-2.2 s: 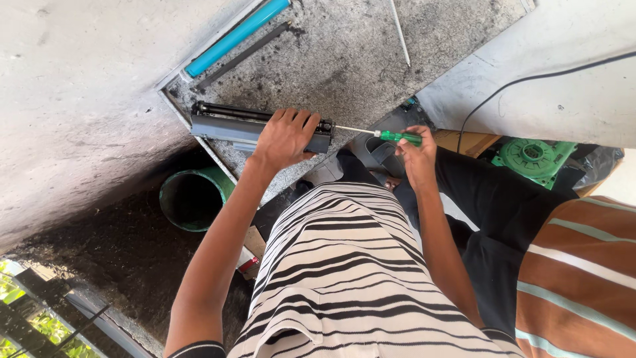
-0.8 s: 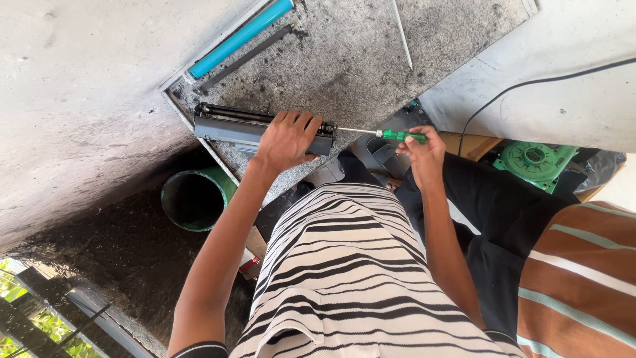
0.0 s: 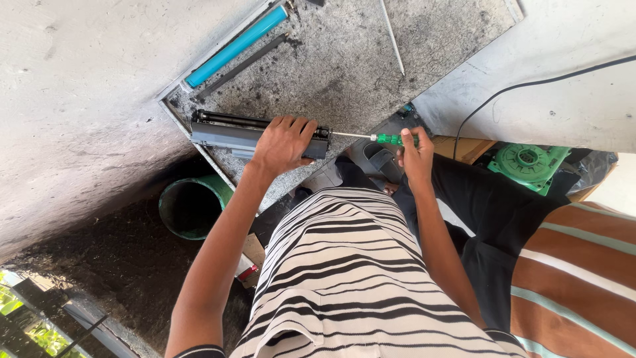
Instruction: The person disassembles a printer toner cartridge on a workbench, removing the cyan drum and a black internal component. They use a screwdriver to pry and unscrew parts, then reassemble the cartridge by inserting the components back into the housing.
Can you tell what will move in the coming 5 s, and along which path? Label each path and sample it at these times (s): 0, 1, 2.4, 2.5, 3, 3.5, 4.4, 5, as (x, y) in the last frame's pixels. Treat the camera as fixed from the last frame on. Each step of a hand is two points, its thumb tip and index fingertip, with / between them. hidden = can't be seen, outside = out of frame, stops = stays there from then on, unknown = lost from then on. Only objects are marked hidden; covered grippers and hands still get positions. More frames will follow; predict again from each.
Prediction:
black toner cartridge housing: (258, 137) (257, 138) (257, 139) (257, 139) (259, 139) (261, 139) (287, 151) (286, 151)
green-handled screwdriver: (382, 138) (381, 138) (389, 131) (393, 109) (421, 26) (421, 32) (404, 39) (404, 39)
black roller with metal tip: (253, 121) (252, 123) (251, 123) (251, 123) (254, 123) (257, 124) (280, 138) (277, 140)
left hand: (312, 166)/(311, 124) (311, 166)/(311, 122) (312, 168)/(311, 124) (312, 169)/(311, 125) (314, 175)/(313, 125) (315, 173)/(314, 125) (341, 157)/(328, 110) (339, 142)/(332, 113)
right hand: (403, 132)/(402, 139) (403, 141)/(400, 131) (405, 147)/(400, 144) (404, 130)/(401, 123) (431, 47)/(445, 38) (427, 56)/(441, 45) (344, 138)/(355, 122) (343, 142)/(351, 118)

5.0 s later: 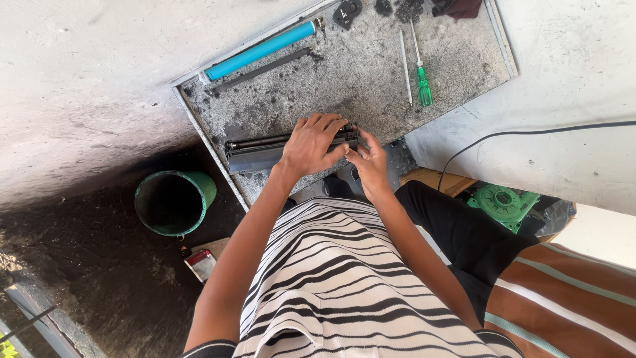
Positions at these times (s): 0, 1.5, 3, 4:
black toner cartridge housing: (290, 150) (286, 149) (255, 145) (253, 144)
thin silver metal rod: (405, 66) (405, 66) (405, 66) (385, 55)
left hand: (345, 148)/(341, 120) (339, 134)/(339, 121) (374, 77)/(383, 74) (374, 82)/(378, 81)
right hand: (344, 149)/(354, 128) (346, 124)/(350, 130) (322, 123)/(322, 122) (324, 123)/(327, 119)

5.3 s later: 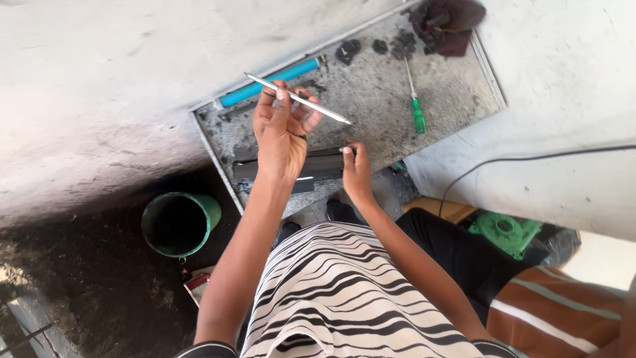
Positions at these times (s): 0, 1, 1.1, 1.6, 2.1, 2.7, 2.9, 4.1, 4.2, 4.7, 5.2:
black toner cartridge housing: (298, 166) (300, 177) (309, 179) (311, 184) (313, 182) (315, 180) (318, 176) (313, 176) (304, 176) (298, 176) (296, 181)
thin silver metal rod: (298, 98) (183, 199) (184, 198) (167, 213) (167, 215) (164, 220) (157, 224) (152, 215) (156, 209) (186, 193) (189, 185)
black roller with metal tip: hidden (299, 162) (308, 165) (311, 168) (311, 167) (314, 165) (317, 162) (313, 162) (304, 162) (296, 164) (295, 169)
left hand: (281, 93)/(284, 88) (187, 197)/(182, 193) (187, 193)/(183, 190) (188, 199)/(174, 195) (194, 201)/(179, 198) (193, 205)/(180, 205) (194, 208)/(180, 207) (195, 193)/(195, 191) (192, 189)/(193, 187) (199, 183)/(206, 180) (199, 178)/(208, 176)
right hand: (346, 149)/(347, 145) (357, 159)/(352, 157) (361, 162)/(355, 160) (365, 160)/(360, 159) (366, 161)/(360, 159) (367, 160)/(362, 159) (366, 159)/(362, 157) (362, 158)/(356, 156) (359, 160)/(355, 158) (351, 158)/(347, 157) (351, 161)/(347, 160)

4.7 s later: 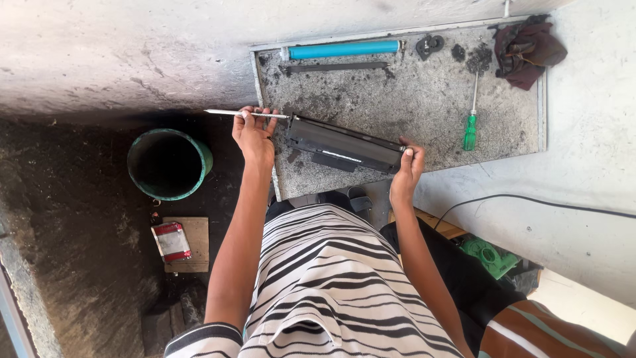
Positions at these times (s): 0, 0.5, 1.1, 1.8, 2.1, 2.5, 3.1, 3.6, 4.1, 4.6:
thin silver metal rod: (246, 113) (249, 107) (249, 101) (250, 104) (253, 104) (254, 108) (243, 106) (290, 84) (447, 113) (457, 121)
left hand: (243, 109)/(252, 109) (245, 104)/(255, 107) (247, 100)/(257, 104) (251, 103)/(259, 107) (254, 104)/(262, 107) (256, 107)/(264, 111) (248, 105)/(254, 108) (295, 82)/(299, 83) (458, 114)/(442, 119) (358, 91)/(335, 69)

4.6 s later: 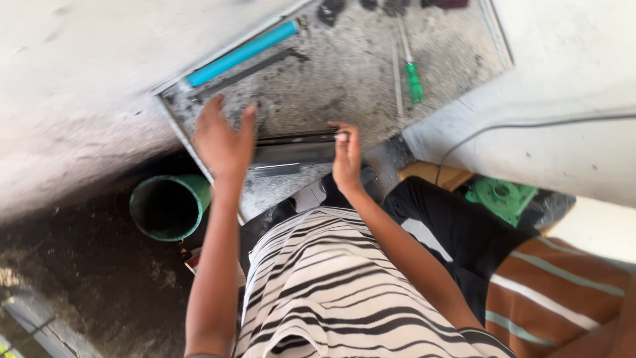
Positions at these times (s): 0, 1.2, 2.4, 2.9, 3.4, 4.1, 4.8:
black toner cartridge housing: (283, 152) (270, 161) (265, 165) stops
black roller with metal tip: (283, 137) (300, 108) (249, 84) (251, 87) (250, 87) (238, 98) (238, 98)
left hand: (253, 108)/(219, 96) (230, 167)/(202, 142) (227, 171)/(199, 147) (227, 172)/(200, 148) (227, 172)/(201, 148) (235, 176)/(200, 144) (233, 175)/(203, 145)
right hand: (343, 134)/(336, 132) (361, 113)/(356, 107) (290, 48)/(293, 56) (289, 58)/(291, 60) (285, 54)/(293, 55) (229, 165)/(211, 161) (222, 158)/(212, 161)

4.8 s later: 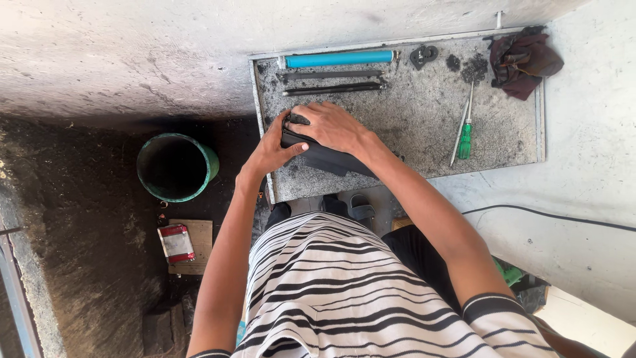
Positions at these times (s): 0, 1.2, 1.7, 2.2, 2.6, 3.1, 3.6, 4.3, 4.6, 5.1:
black toner cartridge housing: (338, 156) (339, 156) (338, 157) (339, 157) (341, 157) (342, 154) (344, 153) (340, 154) (338, 155) (337, 116)
left hand: (309, 148)/(287, 111) (310, 149)/(286, 112) (307, 149)/(284, 113) (309, 150)/(285, 112) (308, 150)/(283, 113) (311, 149)/(289, 112) (313, 147)/(290, 111) (308, 150)/(289, 111) (308, 152)/(283, 108) (349, 168)/(330, 138)
right hand: (305, 130)/(292, 128) (294, 130)/(294, 126) (298, 133)/(293, 125) (295, 130)/(295, 125) (295, 130)/(294, 125) (386, 80)/(387, 79) (410, 89)/(406, 89) (354, 181)/(357, 137) (354, 181)/(359, 140) (343, 171)/(366, 132)

